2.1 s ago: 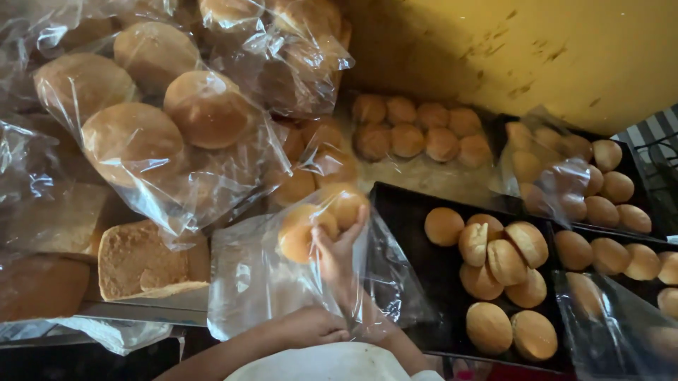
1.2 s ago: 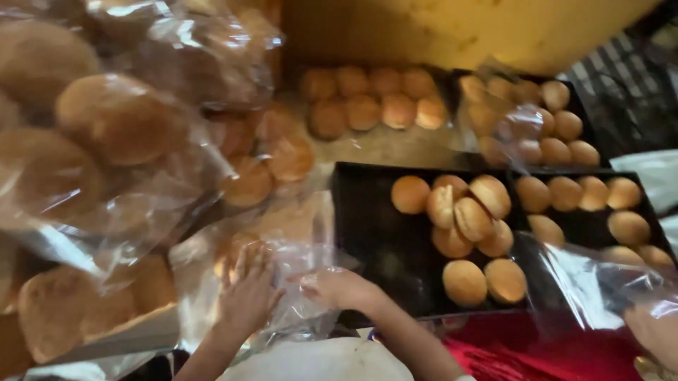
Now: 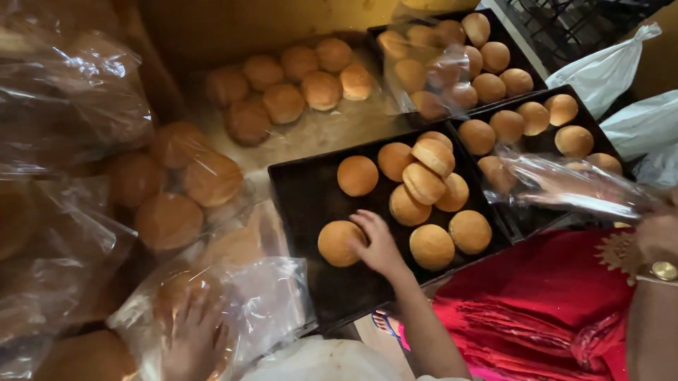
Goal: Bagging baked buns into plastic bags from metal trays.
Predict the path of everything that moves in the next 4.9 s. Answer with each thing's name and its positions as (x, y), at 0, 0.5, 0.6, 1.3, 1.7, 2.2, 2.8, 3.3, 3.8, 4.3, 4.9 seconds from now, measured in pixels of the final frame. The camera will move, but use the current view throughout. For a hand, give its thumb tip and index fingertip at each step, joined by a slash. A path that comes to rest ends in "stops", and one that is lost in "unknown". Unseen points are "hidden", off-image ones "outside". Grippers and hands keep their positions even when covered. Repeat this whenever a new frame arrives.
clear plastic bag: (228, 312) (225, 308) (225, 308) (223, 304) (232, 307) (231, 301) (223, 298) (218, 295) (199, 304) (211, 301) (210, 299)
round golden bun: (341, 242) (325, 261) (327, 263) (340, 203) (330, 195) (333, 192) (359, 268) (363, 310) (323, 319) (291, 302) (278, 302)
round golden bun: (357, 176) (357, 176) (357, 176) (357, 176) (358, 167) (362, 171) (350, 212) (319, 277) (269, 286) (254, 263) (252, 259)
left hand: (227, 327)/(226, 288) (245, 324)/(244, 306) (245, 325)/(243, 307) (245, 327)/(245, 310) (236, 336)/(227, 299) (228, 320)/(218, 288) (301, 327)/(281, 297) (272, 291)/(268, 286) (276, 319)/(266, 315) (289, 357)/(287, 325) (251, 342)/(243, 336)
right hand: (347, 244)/(354, 217) (328, 262)/(339, 238) (327, 266)/(340, 240) (356, 188)/(354, 183) (336, 186)/(371, 174) (346, 184)/(374, 160) (381, 261)/(369, 212) (378, 308)/(340, 281) (334, 314)/(291, 288) (292, 298)/(267, 258) (279, 286)/(266, 252)

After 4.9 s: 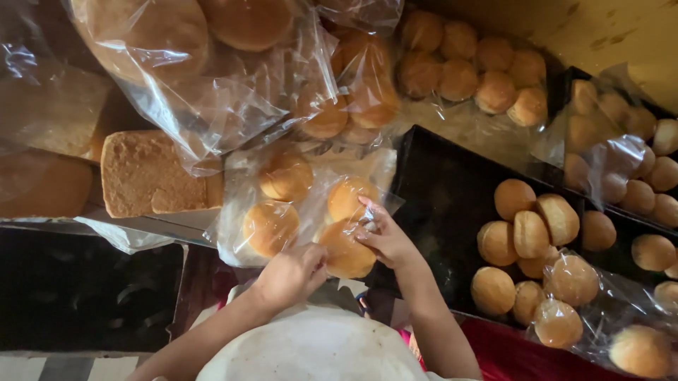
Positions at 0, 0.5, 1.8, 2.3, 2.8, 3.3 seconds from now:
clear plastic bag: (312, 212) (309, 214) (298, 211) (292, 207) (299, 215) (316, 211)
round golden bun: (346, 249) (318, 242) (307, 254) (317, 241) (317, 241) (330, 240)
round golden bun: (352, 200) (343, 198) (314, 192) (319, 193) (319, 193) (337, 185)
left hand: (324, 269)/(321, 260) (348, 299)/(350, 292) (365, 225)/(369, 200) (321, 270)/(330, 233) (321, 276)/(332, 268) (287, 255)/(266, 215)
right hand: (358, 237)/(360, 201) (326, 248)/(344, 200) (316, 224)/(320, 195) (363, 245)/(369, 212) (355, 243)/(381, 209) (389, 216)/(395, 197)

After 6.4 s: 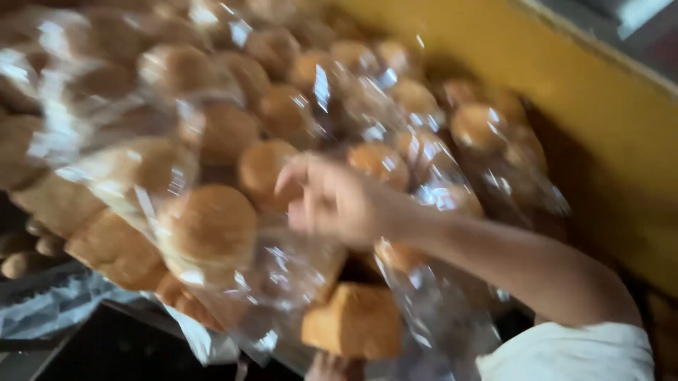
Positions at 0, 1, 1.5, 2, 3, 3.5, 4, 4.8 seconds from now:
clear plastic bag: hidden (448, 367) (448, 367) (454, 367) (461, 369) (481, 376) outside (502, 367)
right hand: (300, 216)/(287, 187) outside/(461, 356) (511, 375)/(507, 354) outside outside outside outside outside/(454, 375)

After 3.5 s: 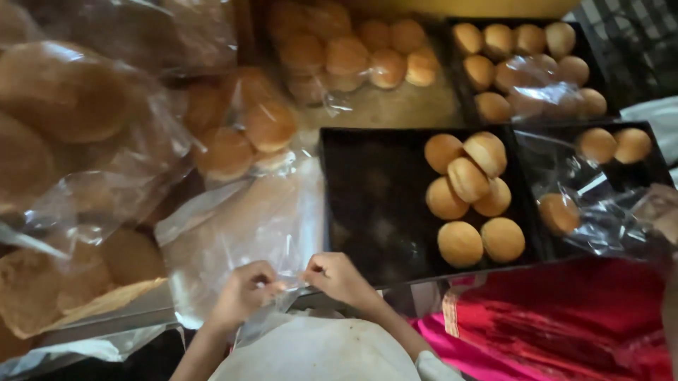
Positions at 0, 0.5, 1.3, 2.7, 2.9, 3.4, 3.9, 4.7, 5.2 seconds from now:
clear plastic bag: (260, 243) (280, 229) (267, 228) (273, 227) (278, 228) (282, 232) (309, 227) (309, 227) (296, 235)
round golden bun: (468, 180) (468, 180) (468, 180) (468, 180) (468, 180) (468, 180) (431, 171) (412, 196) (399, 220)
round golden bun: (485, 153) (485, 153) (485, 153) (485, 153) (478, 158) (484, 177) (452, 269) (406, 262) (396, 277)
left hand: (283, 289)/(274, 287) (277, 247)/(267, 250) (273, 275)/(269, 275) (263, 273)/(258, 276) (263, 276)/(258, 278) (294, 283)/(286, 260) (383, 200)/(406, 177) (369, 178)/(379, 167) (332, 286)/(315, 253)
right hand: (303, 275)/(311, 275) (330, 248)/(339, 247) (278, 273)/(272, 247) (458, 161)/(460, 169) (494, 164)/(465, 161) (495, 187)/(476, 172) (456, 270)/(439, 257) (407, 260)/(414, 196) (423, 279)/(429, 217)

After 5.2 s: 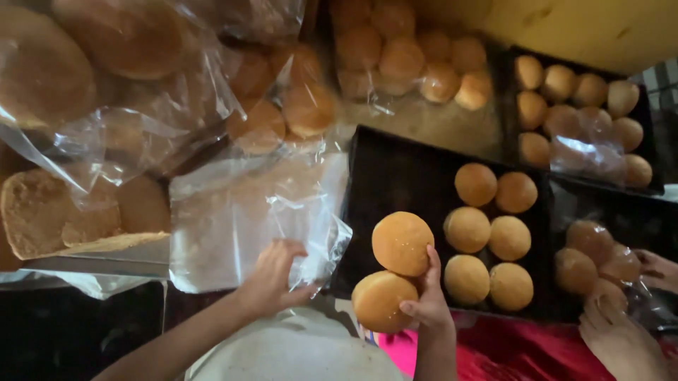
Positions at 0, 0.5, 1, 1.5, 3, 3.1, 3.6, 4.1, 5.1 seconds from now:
clear plastic bag: (291, 228) (290, 215) (277, 212) (285, 211) (272, 218) (272, 220) (246, 221) (254, 215) (319, 200)
round golden bun: (403, 243) (326, 259) (307, 217) (314, 210) (302, 200) (292, 204) (265, 200) (271, 203) (350, 168)
round golden bun: (385, 302) (344, 312) (307, 278) (298, 260) (272, 250) (268, 251) hidden hidden (304, 208)
left hand: (312, 286)/(303, 248) (313, 235)/(315, 228) (302, 269)/(308, 258) (265, 248)/(264, 245) (265, 323)/(278, 308) (271, 324)/(285, 312) (303, 254)/(312, 226) (299, 261)/(307, 251) (284, 263)/(273, 258)
right hand: (404, 304)/(427, 243) (356, 320)/(347, 262) (322, 266)/(330, 213) (325, 245)/(346, 203) (283, 254)/(323, 196) (275, 260)/(312, 199) (275, 274)/(274, 245) (288, 269)/(287, 248) (317, 215)/(371, 178)

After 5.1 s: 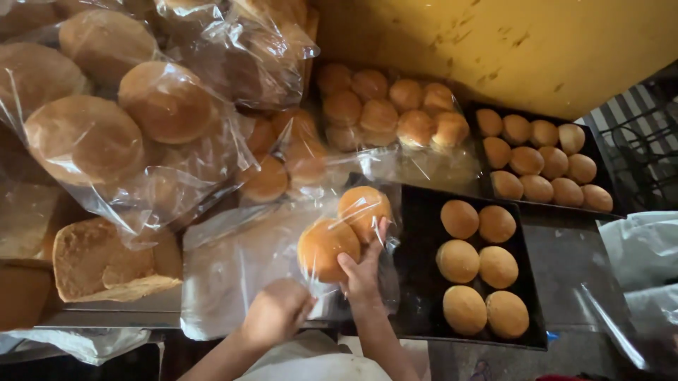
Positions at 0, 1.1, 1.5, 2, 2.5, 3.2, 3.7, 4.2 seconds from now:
clear plastic bag: (344, 238) (301, 277) (283, 279) (286, 266) (283, 260) (280, 263) (288, 265) (285, 256)
round golden bun: (364, 212) (285, 233) (289, 225) stops
round golden bun: (328, 250) (274, 256) (254, 258) stops
round golden bun: (464, 310) (464, 310) (464, 310) (468, 304) (445, 294) (439, 267) (443, 262) (386, 326)
round golden bun: (458, 260) (458, 260) (458, 260) (458, 260) (458, 260) (458, 260) (464, 243) (396, 271)
left hand: (314, 303)/(304, 298) (291, 291)/(285, 255) (274, 293)/(279, 267) (298, 352)/(300, 308) (305, 336)/(302, 306) (312, 341)/(311, 311) (289, 311)/(285, 286) (294, 313)/(288, 277)
right hand: (340, 256)/(384, 220) (299, 247)/(291, 247) (361, 319)/(354, 305) (472, 296)/(494, 295) (450, 285)/(476, 275) (451, 259)/(471, 257) (460, 255)/(485, 244) (397, 329)/(417, 276)

